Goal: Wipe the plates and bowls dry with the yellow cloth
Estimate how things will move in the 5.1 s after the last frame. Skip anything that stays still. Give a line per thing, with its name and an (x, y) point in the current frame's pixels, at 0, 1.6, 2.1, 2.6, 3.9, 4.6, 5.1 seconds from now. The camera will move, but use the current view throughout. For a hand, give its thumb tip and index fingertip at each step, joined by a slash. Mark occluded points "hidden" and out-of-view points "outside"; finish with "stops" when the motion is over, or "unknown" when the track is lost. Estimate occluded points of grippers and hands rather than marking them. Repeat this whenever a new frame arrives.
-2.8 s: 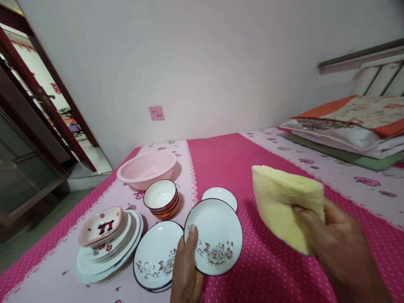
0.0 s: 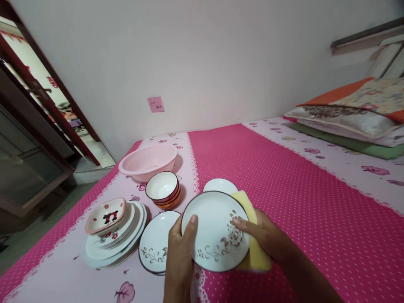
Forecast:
yellow cloth: (254, 236) (220, 257) (211, 230) (208, 232) (208, 238) (241, 203) (232, 234)
white floral plate with dark rim: (215, 231) (195, 218) (194, 225) hidden (204, 216) (221, 225) (206, 220)
left hand: (198, 211)/(195, 205) (173, 218)/(170, 214) (175, 213)/(187, 203) unknown
right hand: (231, 217)/(222, 211) (211, 230)/(207, 219) (216, 242)/(194, 222) (214, 247)/(185, 233) (198, 250)/(183, 232) (235, 213)/(227, 190) (219, 245)/(203, 226)

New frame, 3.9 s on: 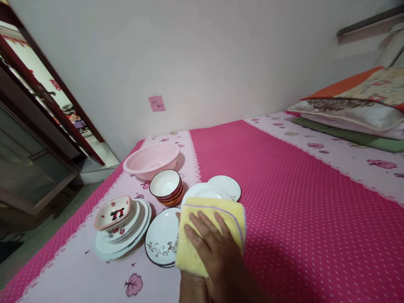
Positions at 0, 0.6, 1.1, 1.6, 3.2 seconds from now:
yellow cloth: (210, 232) (242, 198) (234, 228) (235, 213) (336, 182)
white floral plate with dark rim: (206, 212) (223, 220) (208, 216) (226, 221) (203, 214)
left hand: (185, 217)/(190, 209) (197, 210)/(213, 197) (181, 214)/(199, 200) (206, 213)/(215, 200) (202, 212)/(191, 203)
right hand: (201, 244)/(186, 227) (237, 208)/(229, 187) (222, 239)/(205, 221) (220, 225)/(205, 210) (343, 194)/(359, 165)

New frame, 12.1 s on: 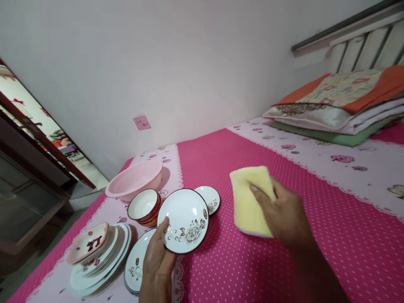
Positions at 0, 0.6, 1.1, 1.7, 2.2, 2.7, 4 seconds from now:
yellow cloth: (252, 200) (216, 204) (196, 224) (203, 219) (199, 228) (202, 224) (202, 218)
white floral plate with dark rim: (183, 221) (198, 227) (194, 229) (198, 232) (184, 226) (196, 230) (192, 228)
left hand: (172, 218)/(172, 211) (174, 220)/(185, 211) (171, 222)/(186, 211) (176, 219)/(190, 209) (162, 225)/(179, 211) (173, 222)/(188, 209) (170, 220)/(187, 208)
right hand: (251, 185)/(252, 184) (214, 209)/(213, 194) (194, 249)/(185, 244) (200, 235)/(194, 216) (198, 256)/(188, 237) (197, 236)/(182, 228) (202, 224)/(201, 207)

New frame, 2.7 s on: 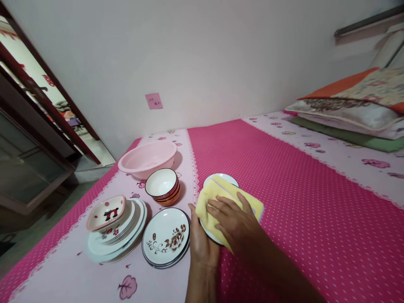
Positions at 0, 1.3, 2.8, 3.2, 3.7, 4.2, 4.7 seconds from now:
yellow cloth: (226, 209) (228, 202) (237, 200) (222, 211) (240, 213) (266, 194) (232, 202)
white floral plate with dark rim: (220, 214) (215, 212) (223, 219) (214, 215) (207, 213) (214, 214) (214, 216)
left hand: (195, 203)/(210, 193) (192, 201)/(208, 191) (197, 201)/(214, 195) (187, 201)/(207, 198) (187, 201)/(196, 192) (182, 201)/(198, 193) (189, 200)/(206, 192)
right hand: (220, 220)/(204, 210) (227, 208)/(225, 191) (226, 214)/(214, 196) (217, 232)/(199, 223) (232, 225)/(228, 235) (276, 190)/(262, 175) (230, 220)/(213, 209)

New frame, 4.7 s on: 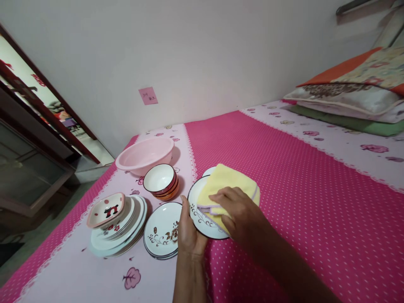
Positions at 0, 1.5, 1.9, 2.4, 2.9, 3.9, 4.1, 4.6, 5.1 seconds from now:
yellow cloth: (229, 194) hidden (271, 178) (227, 184) (233, 193) (229, 203) (229, 205) (241, 208) (221, 210)
white floral plate with dark rim: (212, 208) (203, 201) (214, 205) (224, 214) (227, 216) (203, 199) (206, 197) (213, 217) (196, 199)
left hand: (187, 194)/(204, 185) (184, 196)/(188, 189) (192, 194)/(198, 186) (207, 194)/(213, 188) (218, 198)/(224, 194) (181, 197)/(183, 186) (188, 195)/(188, 187) (197, 196)/(199, 191) (176, 197)/(173, 192)

